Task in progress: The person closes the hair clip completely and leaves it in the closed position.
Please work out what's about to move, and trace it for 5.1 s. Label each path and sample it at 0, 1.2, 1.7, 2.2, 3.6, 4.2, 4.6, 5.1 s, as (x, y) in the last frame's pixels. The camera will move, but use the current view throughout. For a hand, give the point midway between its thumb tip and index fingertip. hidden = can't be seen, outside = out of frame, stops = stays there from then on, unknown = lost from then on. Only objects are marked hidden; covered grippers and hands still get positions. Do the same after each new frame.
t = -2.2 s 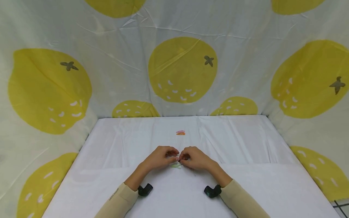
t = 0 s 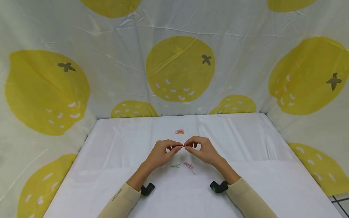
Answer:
dark red hair clip: (183, 146) (182, 143) (182, 144) (181, 144) (181, 146) (181, 146) (182, 142) (182, 136)
left hand: (178, 148) (178, 147) (176, 147) (175, 147) (175, 148) (175, 148) (175, 144) (175, 138)
right hand: (181, 148) (181, 145) (181, 146) (180, 146) (181, 148) (181, 148) (181, 144) (181, 138)

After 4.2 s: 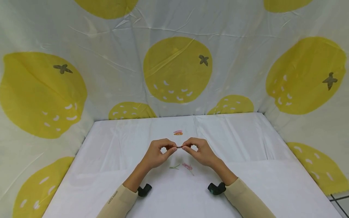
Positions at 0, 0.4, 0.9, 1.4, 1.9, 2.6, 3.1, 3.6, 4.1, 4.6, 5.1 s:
dark red hair clip: (179, 147) (180, 144) (180, 137) stops
left hand: (173, 150) (173, 145) (173, 139) (173, 136) (172, 136) (171, 136) (170, 137) stops
right hand: (179, 149) (180, 145) (179, 139) stops

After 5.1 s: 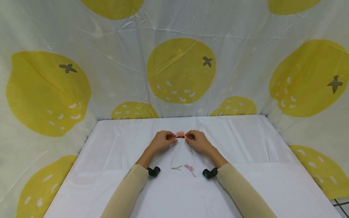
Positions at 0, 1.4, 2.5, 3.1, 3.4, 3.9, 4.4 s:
light green hair clip: (177, 168) (177, 168) (177, 168) (177, 166) (178, 162) (181, 156) (183, 152)
left hand: (173, 140) (172, 156) (173, 171) (172, 169) (172, 165) (176, 159) (180, 156)
right hand: (182, 138) (187, 147) (182, 162) (181, 165) (181, 164) (180, 160) (180, 151)

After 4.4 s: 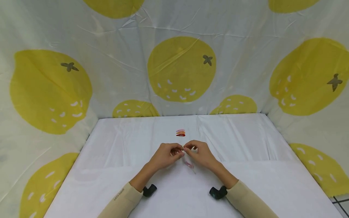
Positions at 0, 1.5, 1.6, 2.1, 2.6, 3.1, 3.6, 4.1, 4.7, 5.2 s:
light green hair clip: (183, 150) (183, 138) stops
left hand: (180, 153) (179, 139) (179, 138) (179, 141) stops
right hand: (180, 149) (182, 139) stops

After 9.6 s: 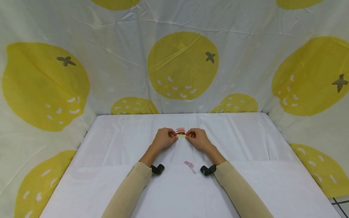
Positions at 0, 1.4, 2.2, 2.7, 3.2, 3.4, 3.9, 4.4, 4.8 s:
left hand: (173, 138) (169, 144) (167, 148) (168, 151) (169, 153) (170, 155) (175, 159) (176, 161) (178, 162)
right hand: (182, 137) (187, 144) (195, 147) (199, 148) (199, 151) (198, 153) (193, 160) (192, 162) (190, 165)

